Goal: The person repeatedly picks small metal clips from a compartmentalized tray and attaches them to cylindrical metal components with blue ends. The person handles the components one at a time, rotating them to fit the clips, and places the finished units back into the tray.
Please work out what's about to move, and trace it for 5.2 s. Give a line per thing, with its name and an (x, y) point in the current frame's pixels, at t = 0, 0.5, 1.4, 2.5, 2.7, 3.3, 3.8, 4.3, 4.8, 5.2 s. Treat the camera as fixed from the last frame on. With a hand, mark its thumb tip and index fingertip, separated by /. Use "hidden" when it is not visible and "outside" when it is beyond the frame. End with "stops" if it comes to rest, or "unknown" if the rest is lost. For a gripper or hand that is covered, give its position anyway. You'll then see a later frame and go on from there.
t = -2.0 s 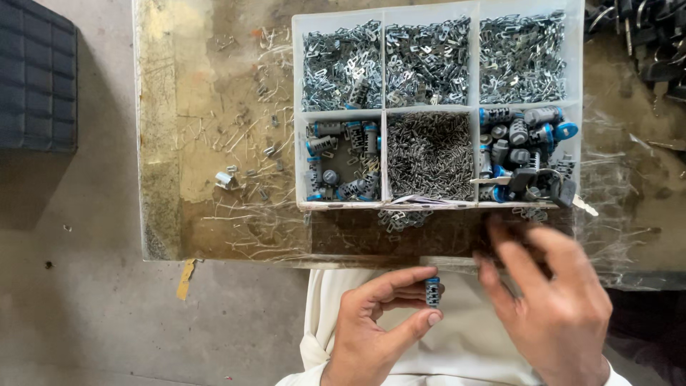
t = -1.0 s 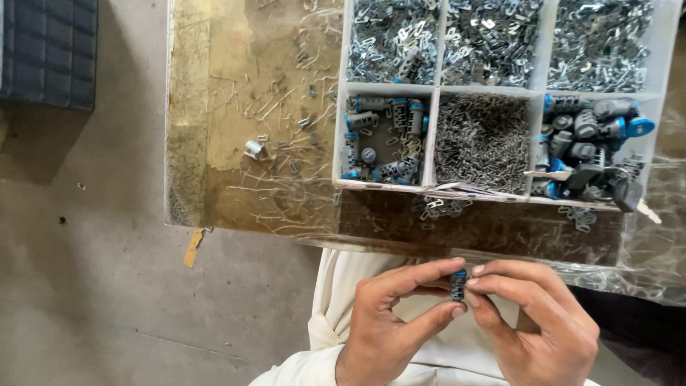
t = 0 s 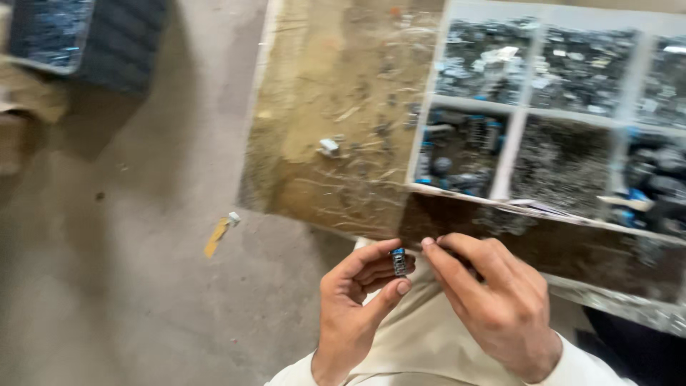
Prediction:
grey lock cylinder with blue end: (399, 262) (468, 290) (460, 286) (480, 293) (478, 293) (479, 292) (481, 295) (487, 296) (404, 264) (399, 260)
left hand: (408, 286)/(397, 246) (472, 317)/(465, 269) (466, 314)/(460, 267) (484, 320)/(477, 272) (483, 320)/(478, 271) (485, 319)/(478, 272) (488, 320)/(480, 271) (488, 320)/(486, 271) (414, 288)/(403, 245) (410, 285)/(396, 242)
right hand: (435, 263)/(429, 238) (492, 299)/(504, 286) (496, 276)/(500, 255) (526, 270)/(529, 248) (532, 262)/(536, 248) (518, 275)/(529, 247) (504, 299)/(516, 282) (503, 315)/(504, 294) (428, 240)/(417, 202) (440, 270)/(441, 249)

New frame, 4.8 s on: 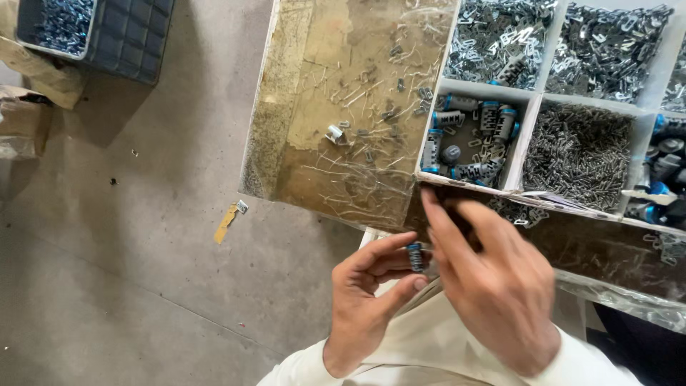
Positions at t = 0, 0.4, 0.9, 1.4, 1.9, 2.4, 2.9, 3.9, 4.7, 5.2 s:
grey lock cylinder with blue end: (415, 257) (410, 253) (470, 278) (485, 284) (479, 308) (490, 308) (485, 327) hidden hidden hidden
set of black-headed keys: (671, 209) (671, 209) (671, 209) (671, 209) (680, 208) (554, 317) (516, 330) hidden hidden hidden
handful of small metal clips: hidden hidden hidden hidden hidden hidden hidden hidden (511, 40) (519, 8)
left hand: (424, 282)/(414, 237) (420, 278)/(407, 234) (473, 305)/(467, 256) (481, 303)/(488, 258) (479, 324)/(478, 295) (486, 324)/(487, 295) (475, 324)/(470, 280) (464, 277)/(470, 252) (457, 275)/(459, 253) (428, 255)/(401, 212)
right hand: (440, 233)/(431, 193) (452, 264)/(454, 242) (492, 296)/(499, 281) (504, 294)/(510, 268) (634, 239)/(684, 206) (579, 308)/(560, 292) (493, 333)/(486, 308) (527, 59)/(484, 23) (505, 75)/(481, 39) (498, 39)/(484, 20)

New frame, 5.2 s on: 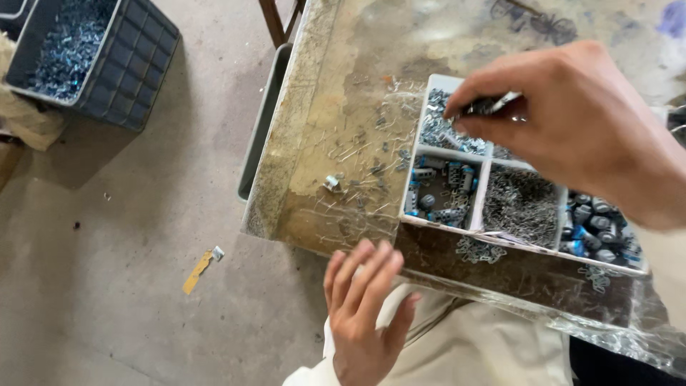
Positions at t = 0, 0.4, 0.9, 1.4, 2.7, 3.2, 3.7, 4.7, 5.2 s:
handful of small metal clips: (485, 107) (439, 169) (390, 237) (394, 231) (421, 235) hidden hidden hidden hidden
grey lock cylinder with blue end: hidden hidden hidden hidden (480, 284) (559, 203) (553, 192) (556, 191) (554, 196)
left hand: (413, 294)/(391, 254) (426, 296)/(362, 235) (426, 295)/(366, 235) (443, 310)/(383, 247) (474, 309)/(472, 264) (540, 229)/(563, 185) (539, 215)/(570, 177) (547, 218)/(569, 173) (544, 225)/(566, 176)
right hand: (471, 126)/(460, 111) (416, 294)/(382, 253) (416, 285)/(390, 238) (417, 277)/(399, 243) (493, 312)/(496, 293) (560, 232)/(573, 201) (559, 227)/(572, 205) (563, 230)/(571, 226) (564, 235)/(574, 232)

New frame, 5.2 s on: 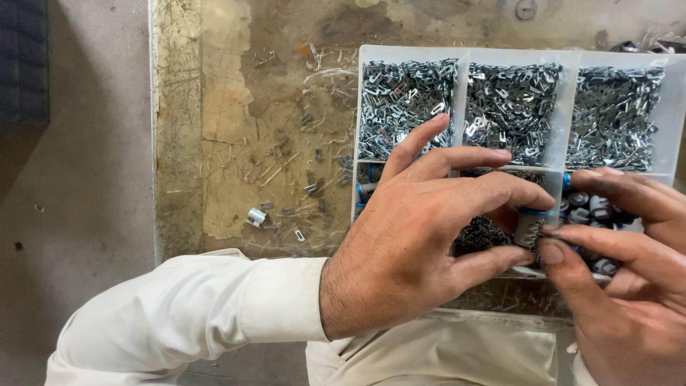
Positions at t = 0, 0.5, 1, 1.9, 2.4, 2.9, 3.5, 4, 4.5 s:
left hand: (517, 265)/(546, 199) (516, 260)/(549, 197) (522, 269)/(546, 200) (511, 253)/(557, 201) (510, 252)/(565, 208) (512, 251)/(544, 192) (507, 261)/(545, 203) (510, 258)/(552, 204) (512, 269)/(544, 207)
right hand: (545, 244)/(558, 240) (547, 240)/(556, 238) (561, 243)/(570, 238) (546, 244)/(553, 232) (531, 240)/(547, 230) (528, 240)/(542, 218) (543, 242)/(556, 238) (545, 244)/(559, 243) (546, 242)/(560, 253)

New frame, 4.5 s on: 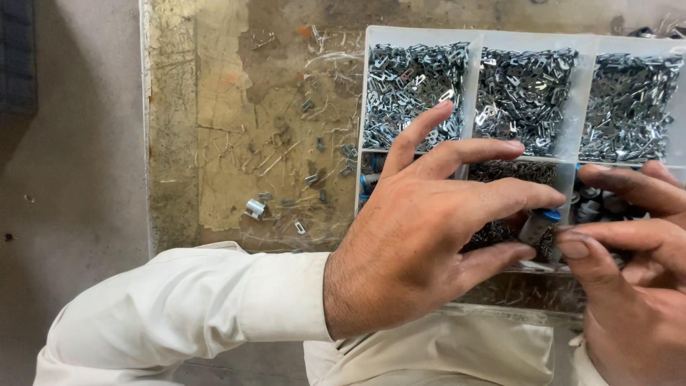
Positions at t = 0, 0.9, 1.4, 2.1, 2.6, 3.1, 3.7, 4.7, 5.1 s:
grey lock cylinder with blue end: (539, 225) (540, 222) outside outside (492, 379) (495, 380) (496, 383) (478, 350) (488, 355)
set of black-headed keys: hidden hidden hidden outside outside outside (633, 266) (627, 263) (627, 263)
left hand: (523, 264)/(560, 199) (518, 250)/(560, 194) outside/(480, 371) outside/(495, 363) outside/(487, 355) outside/(492, 354) outside/(494, 359) (482, 381)/(474, 329) outside/(487, 332)
right hand: (558, 236)/(571, 248) (569, 234)/(552, 239) outside outside outside outside (646, 292)/(679, 274) (560, 327)/(582, 305) (509, 360)/(521, 346)

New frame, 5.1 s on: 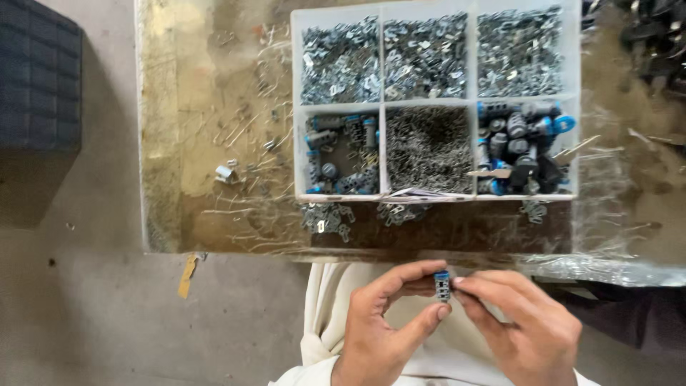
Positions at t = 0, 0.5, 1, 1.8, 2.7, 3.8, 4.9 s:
grey lock cylinder with blue end: (442, 286) (431, 292) (395, 285) (351, 273) (378, 284) (370, 279) (397, 277)
left hand: (446, 313)/(441, 267) (432, 316)/(431, 268) (401, 307)/(393, 262) (362, 296)/(350, 253) (381, 304)/(374, 259) (380, 302)/(364, 257) (404, 301)/(394, 255)
right hand: (467, 296)/(472, 277) (446, 291)/(453, 277) (413, 277)/(408, 255) (379, 267)/(375, 251) (393, 291)/(380, 272) (391, 282)/(396, 266) (432, 253)/(427, 234)

